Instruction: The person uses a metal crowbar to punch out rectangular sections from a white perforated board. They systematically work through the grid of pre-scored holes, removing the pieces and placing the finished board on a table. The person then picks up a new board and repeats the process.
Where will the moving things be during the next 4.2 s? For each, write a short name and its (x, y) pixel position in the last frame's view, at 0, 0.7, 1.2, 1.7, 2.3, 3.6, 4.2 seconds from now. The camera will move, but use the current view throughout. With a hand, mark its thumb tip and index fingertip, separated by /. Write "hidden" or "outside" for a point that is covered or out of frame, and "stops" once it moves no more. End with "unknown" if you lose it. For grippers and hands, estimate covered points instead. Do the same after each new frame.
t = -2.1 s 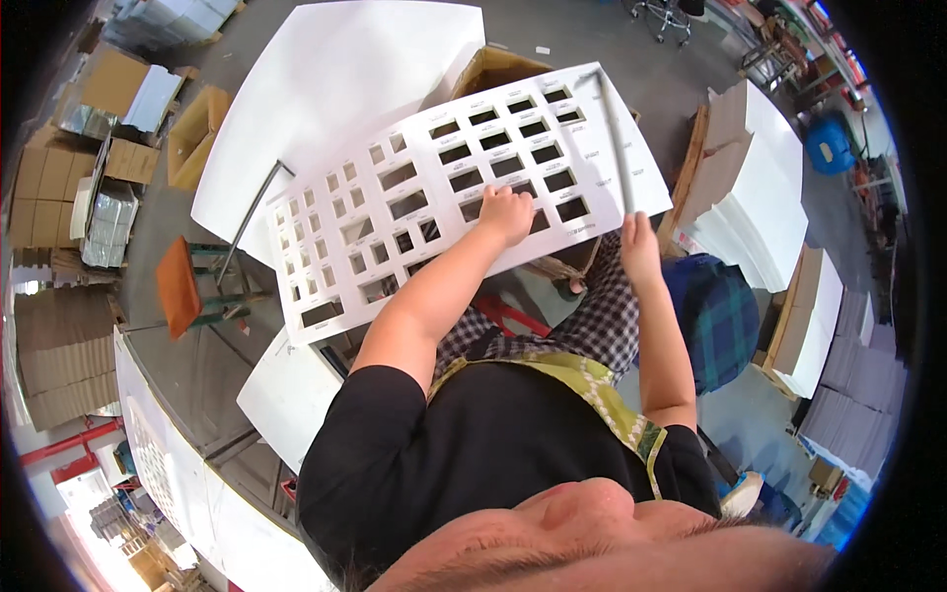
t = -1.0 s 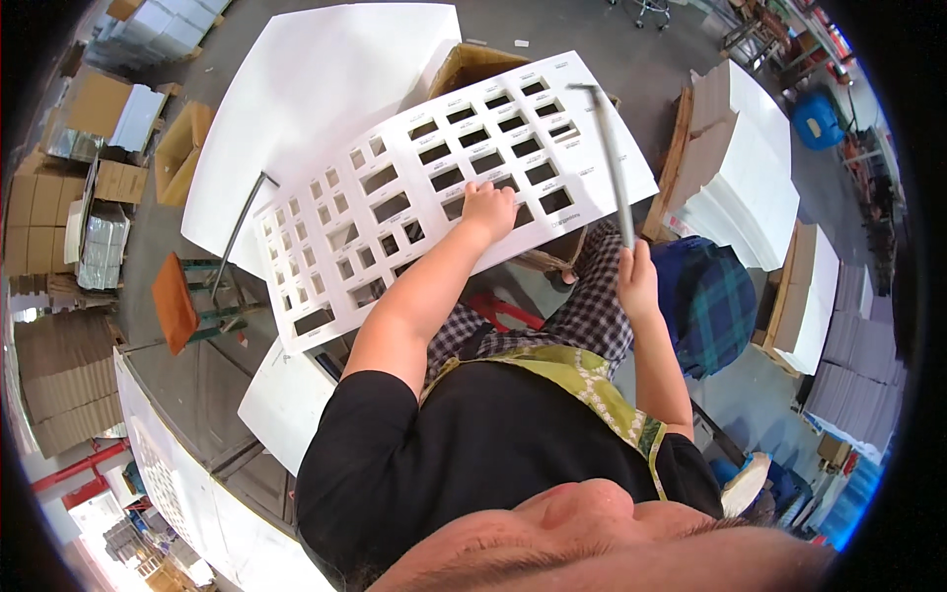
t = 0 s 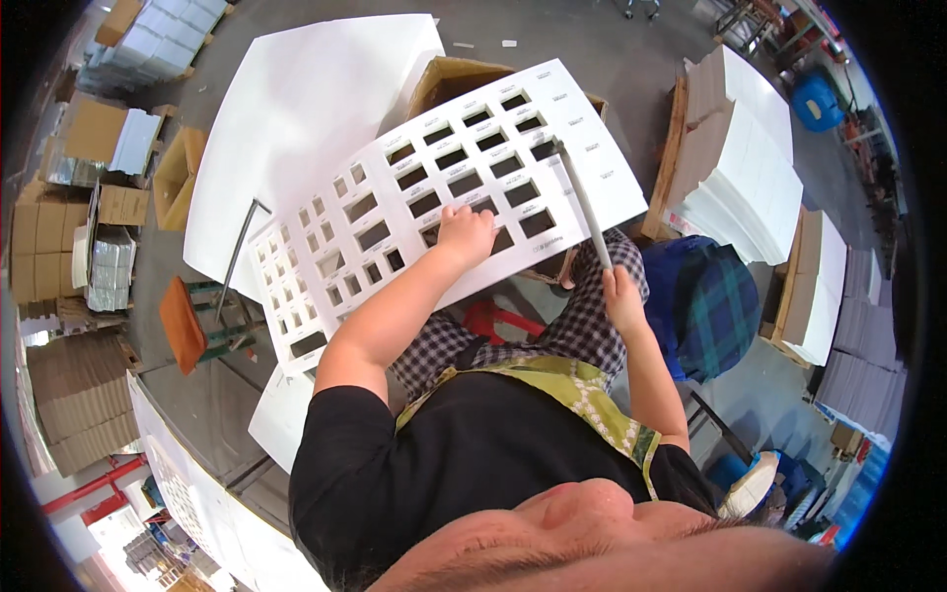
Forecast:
L-shaped metal crowbar: (586, 209) (654, 204) (595, 250) (629, 243) (680, 258) (613, 234) (595, 227)
left hand: (493, 233)/(483, 228) (530, 147)/(531, 150) (536, 148)/(528, 139) (535, 139)/(526, 133) stops
right hand: (610, 273)/(613, 279) (638, 271)/(630, 278) (612, 312)/(614, 313) (628, 308)/(627, 311) (628, 306)/(628, 302) (617, 308)/(622, 313) (613, 299)/(619, 304)

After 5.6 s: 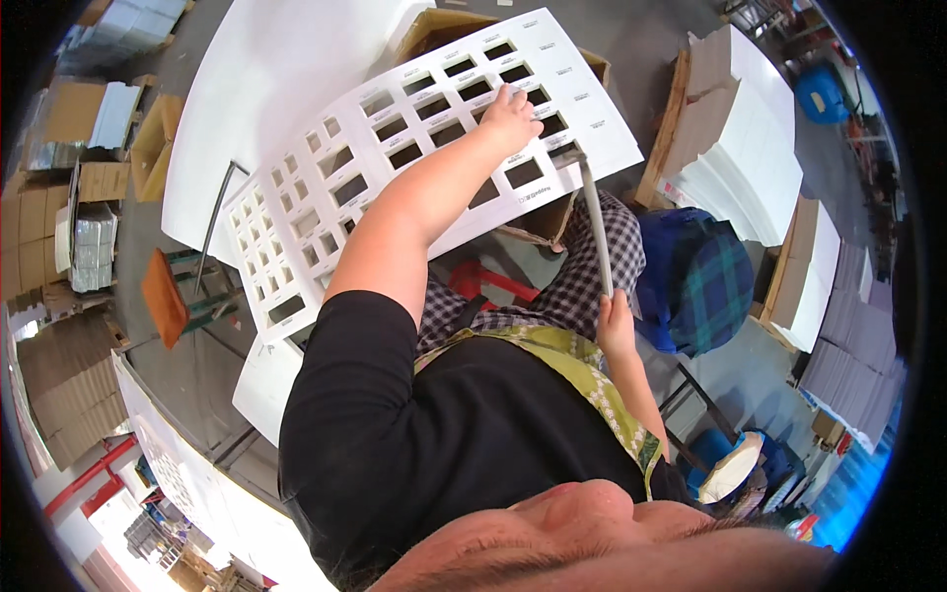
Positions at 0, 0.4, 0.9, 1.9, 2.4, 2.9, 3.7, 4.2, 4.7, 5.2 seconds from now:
L-shaped metal crowbar: (596, 226) (602, 226) (709, 143) (680, 94) (648, 83) (651, 86) (607, 161) (660, 162) (652, 183) (604, 161)
left hand: (527, 131)/(528, 128) (527, 133)/(526, 131) (452, 119)/(454, 90) (324, 108)/(319, 128) (315, 134)/(309, 145) (506, 96)/(492, 77) (506, 91)/(493, 89) stops
right hand: (605, 301)/(610, 302) (607, 302)/(611, 305) (665, 189)/(667, 195) (639, 145)/(647, 146) (617, 130)/(626, 131) (618, 130)/(626, 134) (624, 224)/(626, 232) (641, 228)/(636, 234) (630, 236)/(629, 238) (621, 230)/(623, 238)

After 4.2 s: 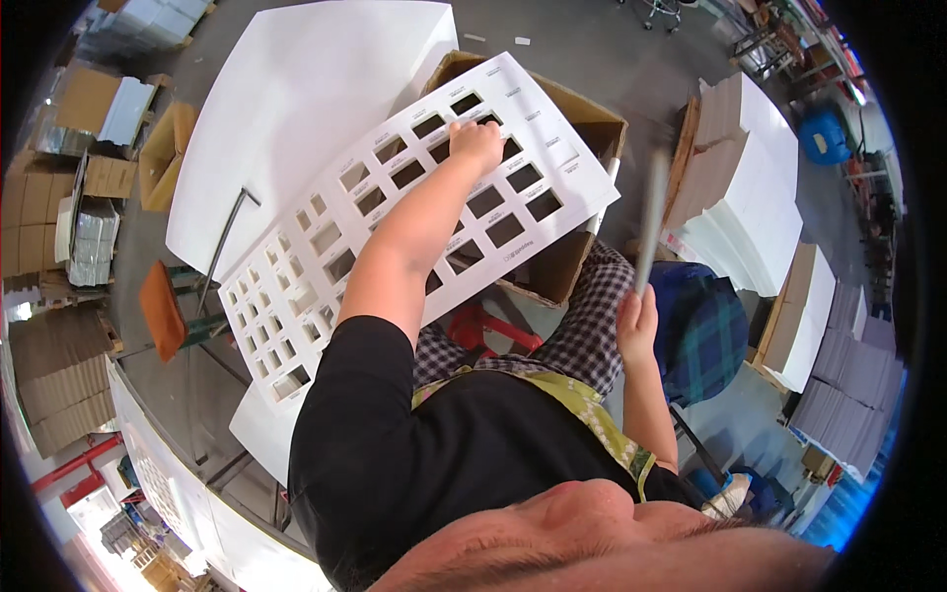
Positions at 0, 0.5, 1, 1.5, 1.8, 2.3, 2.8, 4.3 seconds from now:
L-shaped metal crowbar: (651, 225) (641, 248) (595, 222) (615, 259) (664, 301) (634, 256) (664, 266) (645, 193)
right hand: (627, 293)/(622, 298) (615, 301)/(613, 302) (607, 292)/(609, 300) (624, 326)/(626, 328) (632, 335)/(628, 334) (622, 327)/(622, 333) (629, 327)/(625, 329) (622, 268)/(614, 278)

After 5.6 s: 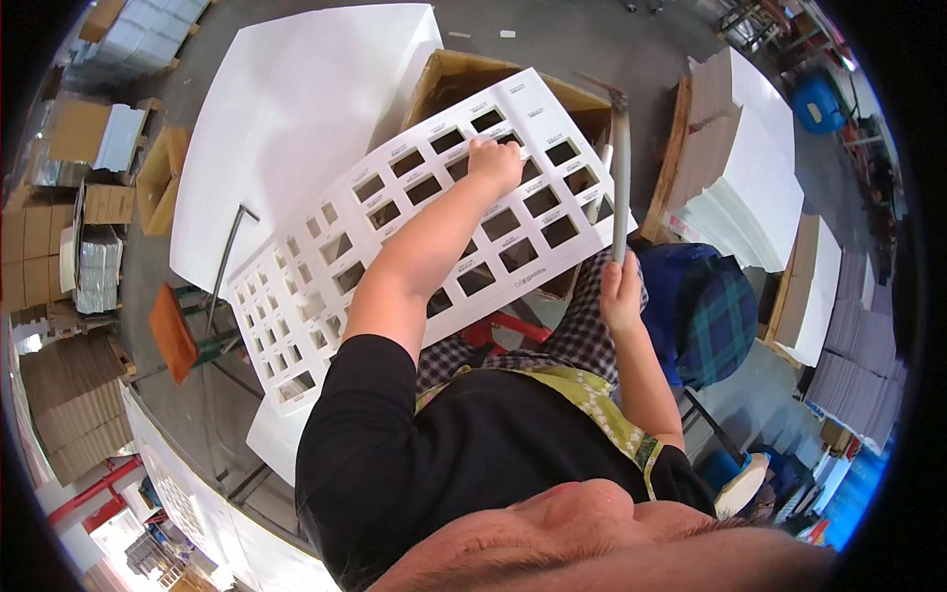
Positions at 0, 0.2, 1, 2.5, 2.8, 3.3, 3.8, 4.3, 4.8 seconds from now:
L-shaped metal crowbar: (621, 185) (597, 182) (592, 170) (573, 70) (593, 80) (582, 79) (561, 75) (563, 70) (580, 63)
left hand: (522, 163)/(509, 160) (522, 162)/(509, 160) (520, 163)/(512, 162) (521, 162)/(509, 160) (523, 164)/(513, 158) (527, 170)/(516, 167) (527, 171)/(517, 168) (521, 138)/(516, 125) (506, 95)/(490, 111)
right hand: (609, 256)/(606, 264) (608, 251)/(607, 259) (601, 248)/(604, 252) (578, 102)/(578, 103) (587, 93)/(571, 105) (577, 114)/(580, 114) (571, 116)/(579, 105) (561, 122)/(574, 116) (589, 118)/(599, 124)

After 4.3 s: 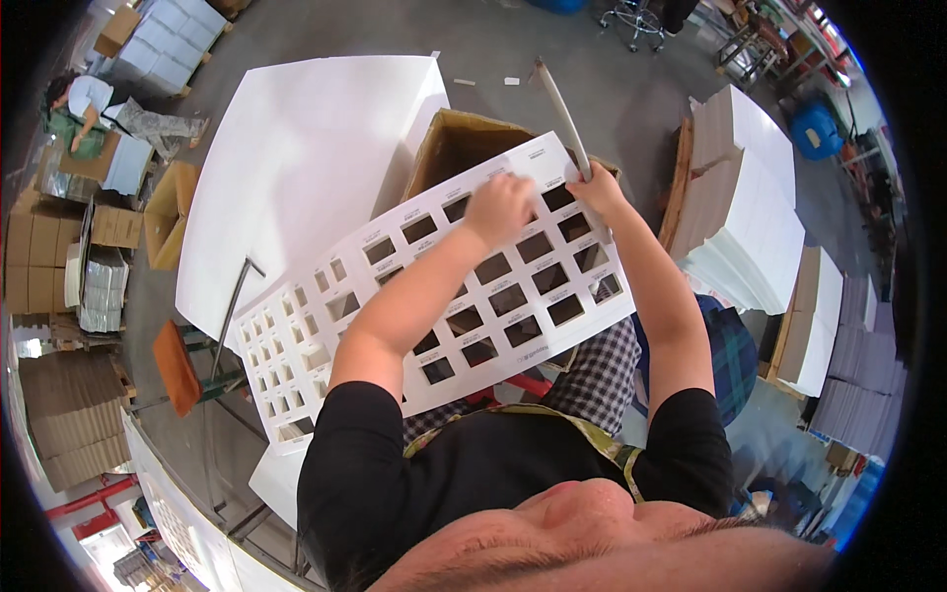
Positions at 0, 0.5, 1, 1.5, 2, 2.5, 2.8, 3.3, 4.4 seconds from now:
white perforated board: (405, 296) (403, 295) (398, 302) (396, 306) (389, 310) (404, 324) (379, 332) (383, 329) (342, 400)
L-shaped metal crowbar: (570, 130) (587, 124) (599, 227) (634, 250) (708, 279) (709, 394) (708, 391) hidden hidden
left hand: (528, 205)/(523, 191) (513, 157)/(496, 171) (510, 162)/(495, 175) (508, 168)/(491, 180) (501, 176)/(485, 185) (434, 227)/(425, 201) (293, 375)/(277, 365) (261, 411)/(250, 414) (216, 448)/(233, 454)
right hand: (567, 185)/(580, 177) (596, 183)/(605, 188) (613, 304)/(607, 319) (596, 318)/(596, 323) (672, 354)/(665, 358) (689, 428)/(691, 434) (688, 422)/(698, 426) (634, 233)/(633, 238) (574, 215)/(573, 203)

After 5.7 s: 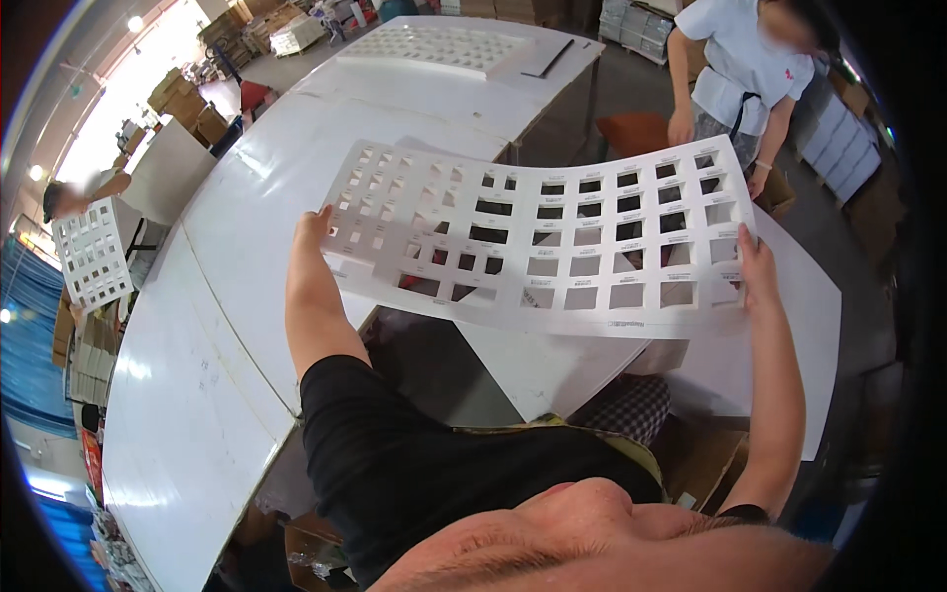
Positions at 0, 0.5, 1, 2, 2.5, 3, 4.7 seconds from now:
white perforated board: (533, 241) (523, 249) (485, 245) (532, 335) (538, 316) (521, 253) (816, 489)
left hand: (331, 205)/(325, 221) (459, 320)/(459, 327) (473, 281)/(474, 279) (371, 284)/(364, 272) (449, 308)/(435, 293) (468, 283)/(458, 269) (722, 410)/(728, 390)
right hand: (743, 224)/(736, 231) (737, 210)/(729, 223) (725, 242)/(712, 256) (546, 291)/(541, 289) (526, 266)/(517, 265) (628, 284)/(598, 276) outside/(772, 589)

